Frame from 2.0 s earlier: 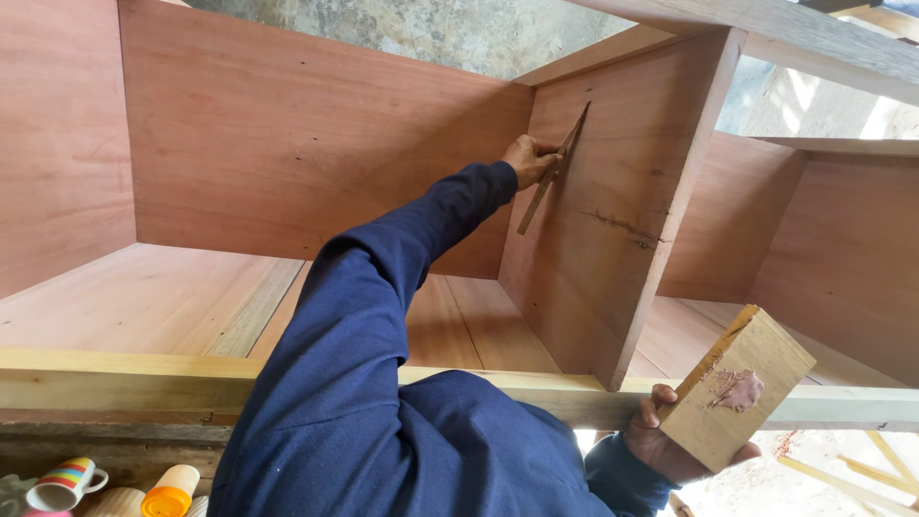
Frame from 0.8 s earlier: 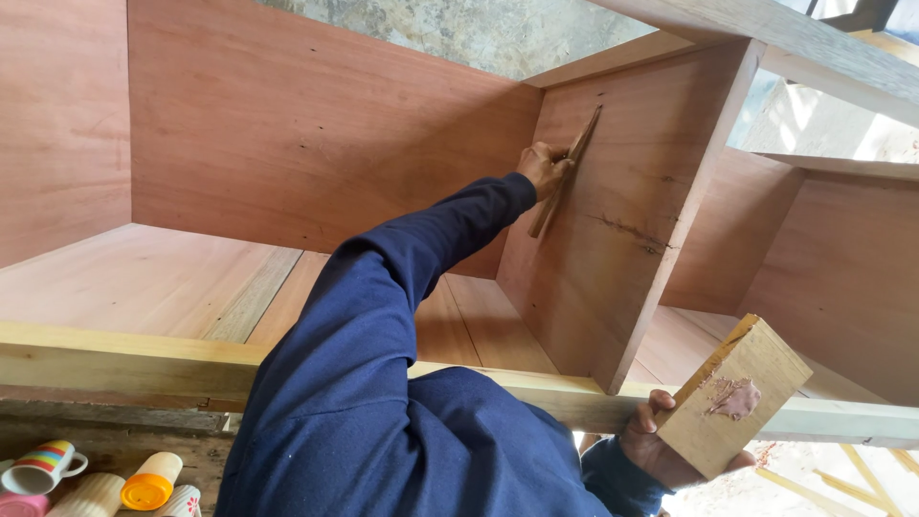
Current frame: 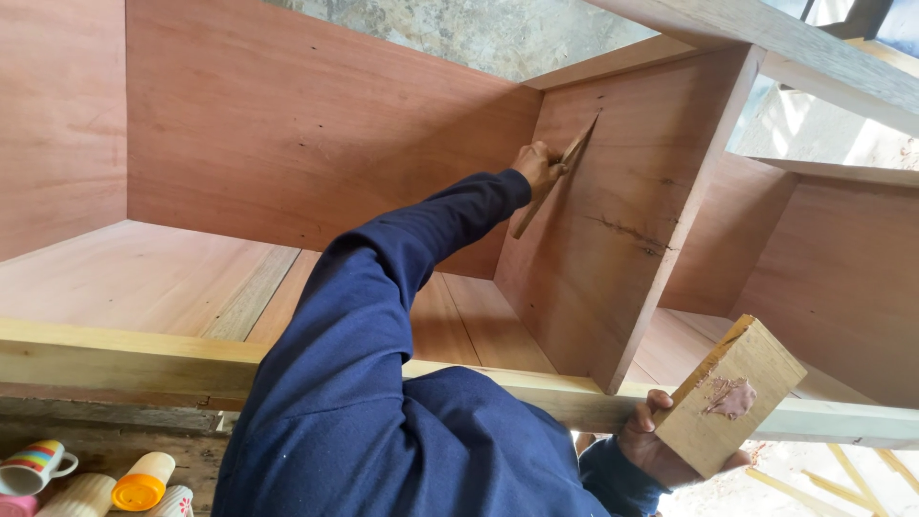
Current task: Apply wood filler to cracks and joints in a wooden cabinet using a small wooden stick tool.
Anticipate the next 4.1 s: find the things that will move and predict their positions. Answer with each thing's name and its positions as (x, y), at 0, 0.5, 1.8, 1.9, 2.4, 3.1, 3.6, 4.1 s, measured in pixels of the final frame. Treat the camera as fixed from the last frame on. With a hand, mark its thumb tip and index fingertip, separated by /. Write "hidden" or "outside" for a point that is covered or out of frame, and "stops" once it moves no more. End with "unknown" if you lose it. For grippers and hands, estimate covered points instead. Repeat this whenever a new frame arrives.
pointed wooden stick: (556, 175) (562, 171) (566, 169) (564, 170) (568, 171) (562, 179) (534, 173) (602, 216)
small wooden board with pink filler: (731, 396) (730, 395) (731, 390) (731, 391) (734, 393) (737, 390) (739, 391) (718, 380)
left hand: (566, 166)/(564, 161) (570, 157)/(561, 150) (573, 156)/(569, 154) (574, 156)/(570, 153) (577, 159)/(571, 155) (573, 165)/(570, 169) (548, 151)/(546, 153) (632, 195)/(628, 200)
right hand: (747, 467)/(726, 396) (746, 461)/(721, 394) (749, 458)/(725, 397) (749, 458)/(725, 398) (751, 463)/(729, 400) (755, 458)/(733, 394) (762, 455)/(742, 390) (748, 439)/(725, 376)

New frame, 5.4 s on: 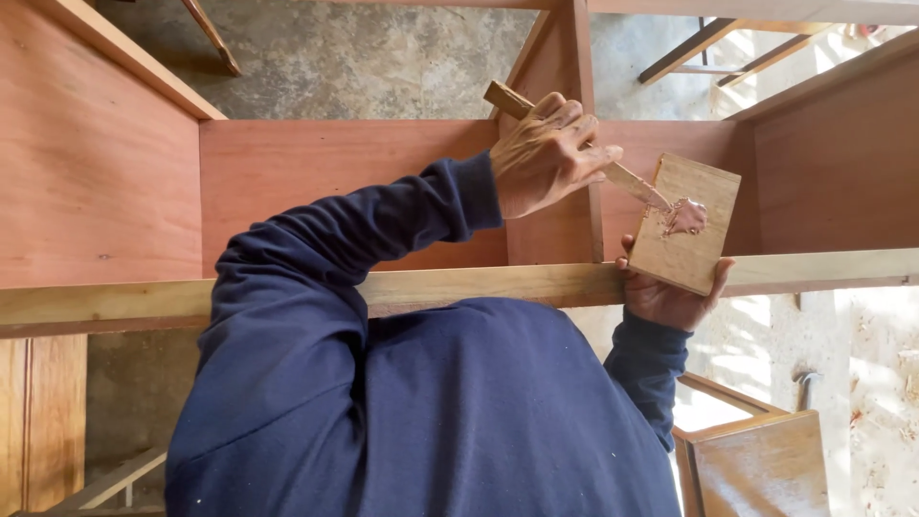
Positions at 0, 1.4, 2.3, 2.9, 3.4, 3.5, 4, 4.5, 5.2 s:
pointed wooden stick: (579, 149) (575, 134) (621, 118) (630, 126) (619, 137) (634, 153) (606, 129) (595, 149) (603, 137)
small wooden board with pink filler: (685, 224) (687, 217) (683, 218) (683, 223) (679, 218) (679, 219) (686, 232) (678, 233) (666, 227)
left hand: (601, 173)/(616, 151) (598, 153)/(609, 136) (636, 143)/(654, 137) (637, 151)/(656, 143) (623, 168)/(639, 153) (628, 164)/(643, 151) (604, 119)/(617, 140) (607, 174)/(624, 159) (615, 166)/(630, 154)
right hand: (735, 262)/(689, 212) (739, 254)/(692, 209) (738, 253)/(680, 208) (741, 258)/(683, 203) (735, 255)/(676, 208) (736, 253)/(675, 212) (743, 266)/(690, 220) (735, 265)/(683, 219) (724, 260)/(659, 224)

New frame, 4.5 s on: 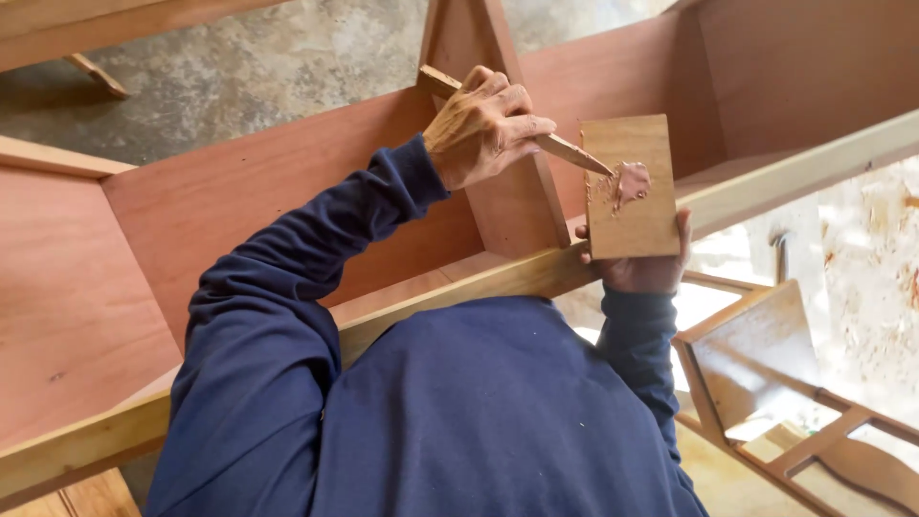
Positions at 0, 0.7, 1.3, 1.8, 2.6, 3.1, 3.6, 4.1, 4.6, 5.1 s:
pointed wooden stick: (517, 125) (523, 107) (519, 125) (543, 139) (510, 153) (508, 152) (507, 155) (510, 154) (509, 147) (512, 147)
small wooden board with pink filler: (630, 187) (617, 184) (613, 188) (613, 184) stops
left hand: (537, 148)/(551, 129) (545, 135)/(557, 119) (535, 153)/(549, 139) (544, 153)/(555, 135) (528, 159)/(519, 155) (532, 165)/(525, 153) (534, 168)/(528, 156) (523, 176)/(525, 152) (523, 165)/(527, 144) (529, 162)/(525, 142)
right hand: (696, 211)/(633, 170) (683, 206)/(609, 181) (679, 207)/(606, 175) (678, 205)/(604, 174) (673, 200)/(599, 168) (675, 200)/(601, 168) (677, 199)/(607, 160) (680, 198)/(610, 160) (678, 198)/(602, 174) (680, 198)/(603, 169)

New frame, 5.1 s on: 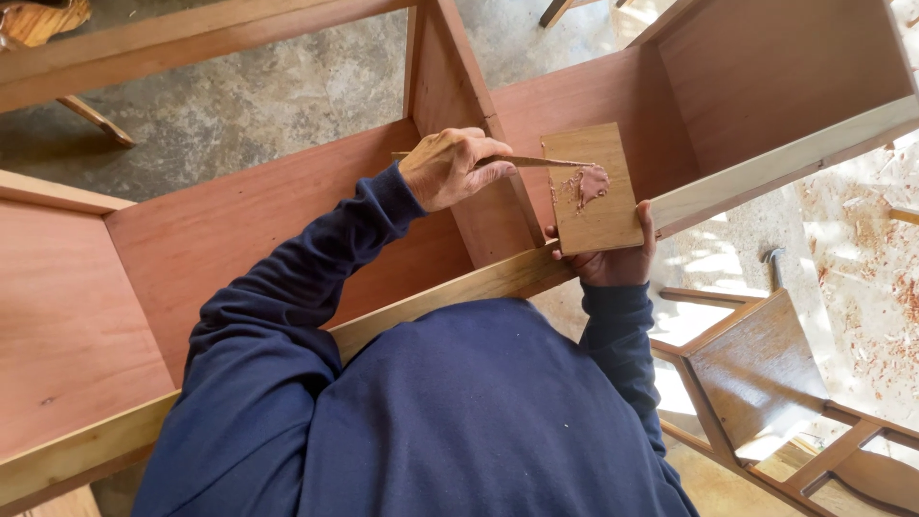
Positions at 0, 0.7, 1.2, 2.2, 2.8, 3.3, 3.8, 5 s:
pointed wooden stick: (494, 159) (502, 178) (418, 105) (452, 144) stops
small wooden board with pink filler: (592, 190) (593, 189) (625, 188) (638, 168) (649, 170) (645, 167) stops
left hand: (510, 172)/(507, 156) (507, 172)/(491, 178) (412, 125)/(417, 114) (450, 137)/(460, 136) (457, 138)/(459, 134) (455, 137)/(456, 132) (456, 135)/(451, 131) (454, 130)/(453, 124)
right hand: (654, 204)/(582, 181) (655, 207)/(588, 179) (683, 209)/(625, 181) (696, 190)/(632, 168) (708, 194)/(643, 171) (705, 190)/(638, 167) stops

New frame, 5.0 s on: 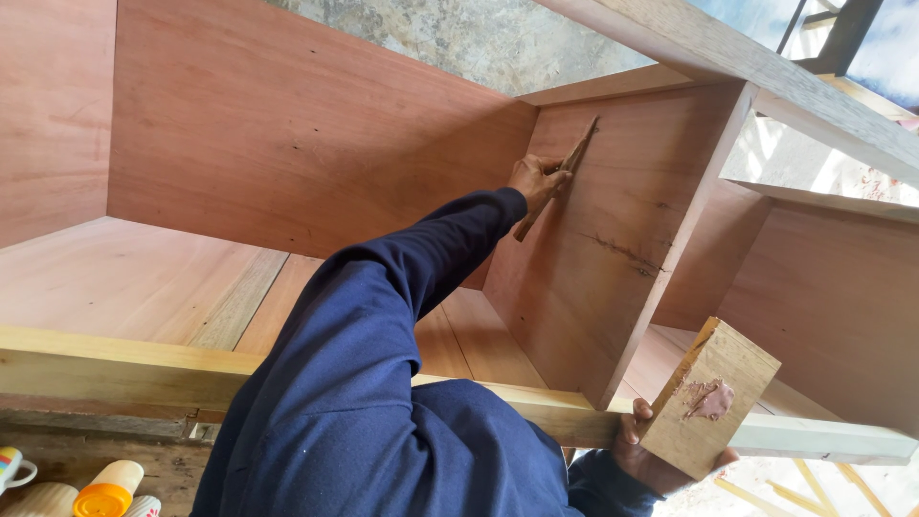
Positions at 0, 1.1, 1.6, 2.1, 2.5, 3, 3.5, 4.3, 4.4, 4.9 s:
pointed wooden stick: (557, 178) (556, 180) (557, 178) (557, 178) (561, 178) (562, 176) (560, 177) (536, 184) (549, 184) (474, 361)
small wooden board with pink filler: (709, 398) (708, 397) (709, 396) (709, 398) (710, 395) (710, 393) (712, 394) (726, 374) (723, 378) (665, 422)
left hand: (569, 174)/(569, 161) (567, 177)/(568, 166) (568, 171)/(570, 163) (566, 172)/(569, 164) (571, 172)/(574, 164) (572, 170)/(574, 162) (571, 170)/(573, 163) (547, 154)/(546, 161) (553, 153)/(552, 160) (481, 338)/(498, 343)
right hand: (737, 460)/(710, 400) (737, 460)/(710, 398) (738, 458)/(708, 397) (737, 458)/(707, 398) (738, 456)/(709, 395) (738, 456)/(711, 388) (740, 458)/(710, 394) (747, 434)/(718, 379) (749, 437)/(723, 379) (709, 480)/(671, 401)

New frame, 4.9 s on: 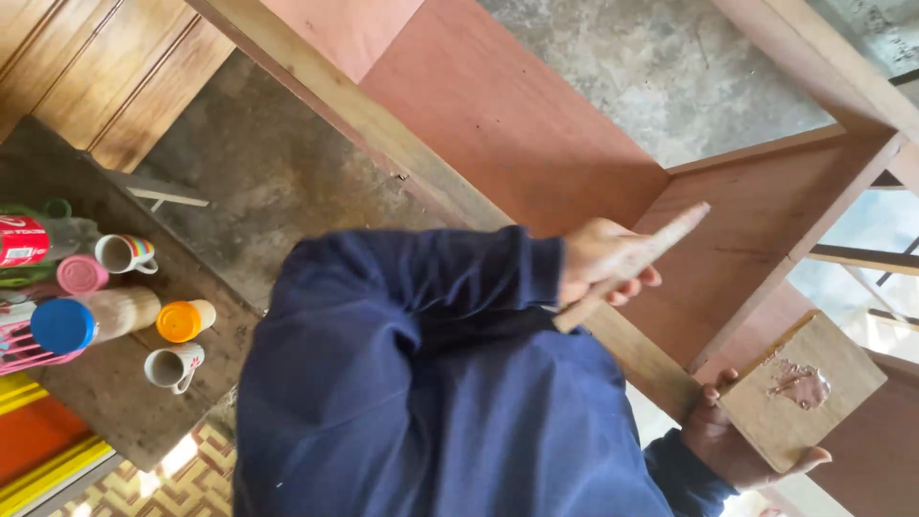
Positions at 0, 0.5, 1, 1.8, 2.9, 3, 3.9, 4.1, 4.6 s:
pointed wooden stick: (633, 266) (580, 276) (643, 346) (461, 403) (551, 499) (566, 509) outside outside outside
small wooden board with pink filler: (801, 391) (802, 434) (815, 441) (878, 394) outside outside outside outside outside
left hand: (654, 239)/(660, 258) (585, 259)/(604, 263) (655, 339)/(671, 340) (454, 387)/(480, 397) (552, 494)/(581, 489) (569, 505)/(596, 499) outside outside outside
right hand: (843, 458)/(813, 371) outside/(793, 429) outside/(815, 431) (918, 465)/(889, 392) outside outside outside outside outside

